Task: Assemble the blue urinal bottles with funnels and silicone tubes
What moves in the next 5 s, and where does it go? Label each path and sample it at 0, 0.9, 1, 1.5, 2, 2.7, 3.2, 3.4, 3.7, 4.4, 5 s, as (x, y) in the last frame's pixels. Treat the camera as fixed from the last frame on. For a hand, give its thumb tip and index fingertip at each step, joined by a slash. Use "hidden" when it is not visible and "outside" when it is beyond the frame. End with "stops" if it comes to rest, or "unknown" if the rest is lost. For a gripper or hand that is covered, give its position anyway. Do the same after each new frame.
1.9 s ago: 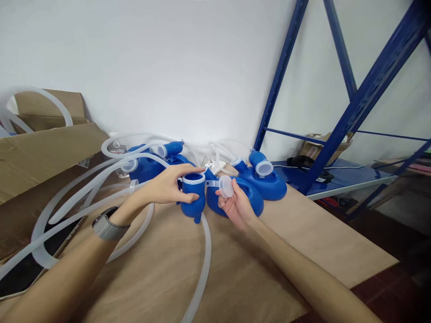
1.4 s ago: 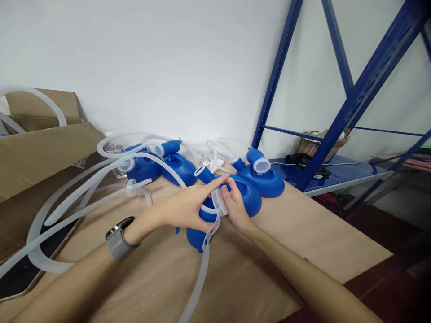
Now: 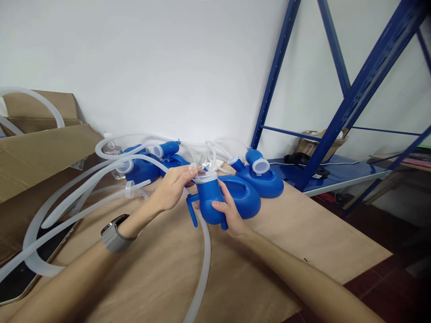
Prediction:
blue funnel cup with handle: (211, 203) (208, 204) (208, 205) (212, 213) (212, 212) (213, 204) (216, 209) (215, 210) (216, 211) (223, 203) (220, 202)
translucent funnel lid with strap: (205, 176) (197, 173) (200, 181) (206, 184) (204, 186) (210, 180) (212, 183) (212, 184) (212, 185) (225, 173) (220, 173)
left hand: (195, 167)/(205, 176) (198, 180)/(201, 168) (204, 188)/(208, 175) (206, 192)/(212, 180) (207, 199)/(209, 197) (213, 221)/(222, 174) (216, 222)/(224, 180) (214, 224)/(223, 180) (215, 225)/(224, 180) (220, 229)/(232, 168) (216, 227)/(221, 177)
right hand: (210, 200)/(211, 178) (202, 212)/(209, 177) (204, 213)/(210, 176) (213, 205)/(209, 177) (207, 203)/(207, 175) (210, 200)/(219, 172) (211, 200)/(215, 174) (210, 201)/(215, 176) (211, 201)/(216, 176) (224, 191)/(228, 166) (209, 217)/(226, 164)

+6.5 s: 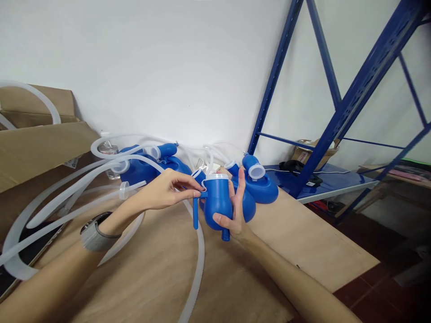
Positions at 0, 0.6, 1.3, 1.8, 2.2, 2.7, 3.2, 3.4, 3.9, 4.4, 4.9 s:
blue funnel cup with handle: (218, 204) (221, 197) (205, 207) (204, 218) (206, 218) (204, 215) (204, 216) (204, 216) (205, 217) (203, 218) (201, 209)
translucent funnel lid with strap: (216, 177) (224, 173) (226, 205) (223, 224) (223, 225) (221, 223) (221, 223) (219, 223) (222, 225) (220, 226) (208, 223)
left hand: (201, 195)/(205, 192) (206, 193)/(210, 187) (201, 192)/(211, 189) (205, 201)/(218, 199) (205, 201)/(222, 198) (203, 199)/(217, 198) (201, 202)/(218, 200) (201, 202)/(218, 199) (203, 201)/(216, 198) (202, 202)/(219, 198) (204, 194)/(217, 189)
right hand: (213, 213)/(243, 169) (213, 206)/(245, 166) (250, 176)/(213, 191) (213, 202)/(206, 184) (212, 204)/(208, 190) (210, 199)/(206, 191) (210, 202)/(208, 194) (209, 204)/(207, 193) (211, 204)/(207, 193) (208, 206)/(204, 194) (208, 202)/(206, 184)

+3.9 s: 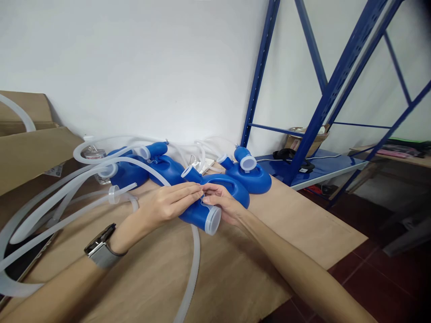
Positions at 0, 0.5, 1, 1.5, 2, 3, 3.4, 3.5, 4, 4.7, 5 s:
blue funnel cup with handle: (195, 214) (194, 215) (192, 206) (192, 194) (190, 196) (192, 201) (197, 219) (196, 219) (195, 217) (198, 224) (198, 201)
translucent funnel lid with strap: (213, 220) (211, 221) (200, 219) (190, 214) (190, 217) (188, 220) (185, 239) (185, 239) (185, 238) (177, 233) (183, 203)
left hand: (193, 199)/(205, 194) (192, 199)/(207, 194) (194, 191)/(206, 185) (201, 192)/(204, 190) (202, 194)/(207, 197) (199, 197)/(204, 202) (199, 208)/(206, 215) (198, 208)/(205, 215) (203, 204)/(198, 218) (206, 202)/(203, 208) (196, 199)/(192, 202)
right hand: (201, 200)/(198, 189) (199, 202)/(195, 191) (198, 198)/(197, 180) (197, 194)/(200, 181) (200, 191)/(200, 183) (203, 194)/(194, 180) (202, 204)/(184, 189) (203, 202)/(183, 184) (208, 199)/(182, 181) (205, 195)/(198, 166) (202, 189)/(193, 175)

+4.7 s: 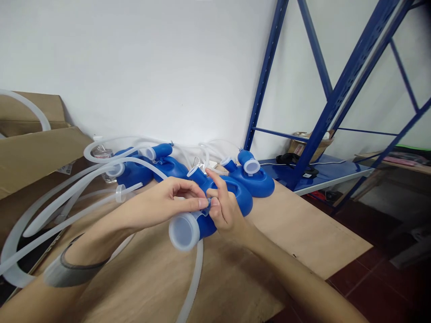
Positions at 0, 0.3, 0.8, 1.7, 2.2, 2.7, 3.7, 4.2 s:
blue funnel cup with handle: (204, 224) (203, 202) (205, 199) (207, 200) (181, 188) (178, 202) (169, 233) (181, 241)
translucent funnel lid with strap: (184, 231) (189, 203) (188, 191) (189, 190) (165, 179) (157, 194) (138, 227) (151, 237)
left hand: (213, 202)/(209, 208) (202, 200)/(197, 202) (201, 189)/(204, 187) (203, 187)/(204, 188) (180, 190)/(180, 177) unknown
right hand: (211, 196)/(204, 168) (208, 191)/(199, 176) (209, 190)/(197, 185) (212, 188)/(203, 178) (193, 179)/(187, 170) (210, 187)/(211, 173) (176, 263)/(177, 202) (176, 274)/(168, 216)

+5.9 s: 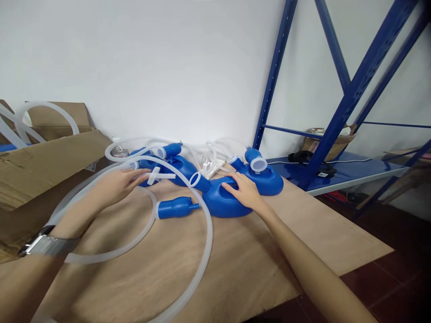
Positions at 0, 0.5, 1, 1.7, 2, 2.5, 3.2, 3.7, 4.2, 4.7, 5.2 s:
blue urinal bottle: (226, 197) (226, 199) (225, 200) (224, 205) (223, 204) (223, 203) (224, 203) (226, 206) (225, 204) (226, 206) (228, 212)
silicone tube with screw cap: (205, 260) (195, 258) (194, 266) (191, 272) (190, 274) (194, 280) (181, 263) (174, 257) (179, 257) (173, 259) (171, 260)
left hand: (147, 176)/(149, 173) (179, 175)/(183, 176) (189, 183)/(188, 183) unknown
right hand: (223, 183)/(223, 176) (221, 185)/(222, 178) (220, 185)/(221, 180) (219, 187)/(219, 182) (219, 187)/(220, 183) (218, 186)/(219, 182) (218, 186)/(218, 181) (219, 187)/(219, 183) (218, 187)/(217, 184) (218, 189)/(219, 185) (219, 194)/(222, 189)

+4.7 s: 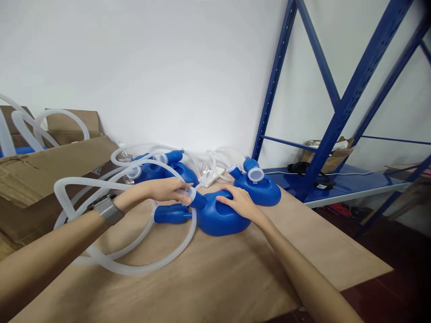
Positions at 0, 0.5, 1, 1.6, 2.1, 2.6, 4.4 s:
blue urinal bottle: (223, 213) (224, 218) (225, 220) (224, 220) (224, 222) stops
silicone tube with screw cap: (168, 258) (166, 259) (167, 259) (163, 263) (159, 260) (161, 257) (124, 238)
left hand: (194, 200)/(189, 199) (196, 200)/(194, 200) (195, 198)/(193, 194) (179, 199)/(183, 198) (201, 185)/(199, 189) (208, 187)/(196, 193) (203, 196)/(183, 183)
right hand: (216, 196)/(217, 192) (217, 201)/(220, 196) (216, 200)/(219, 197) (216, 201)/(220, 199) (214, 203)/(219, 200) (213, 204)/(220, 200) (203, 202)/(205, 202)

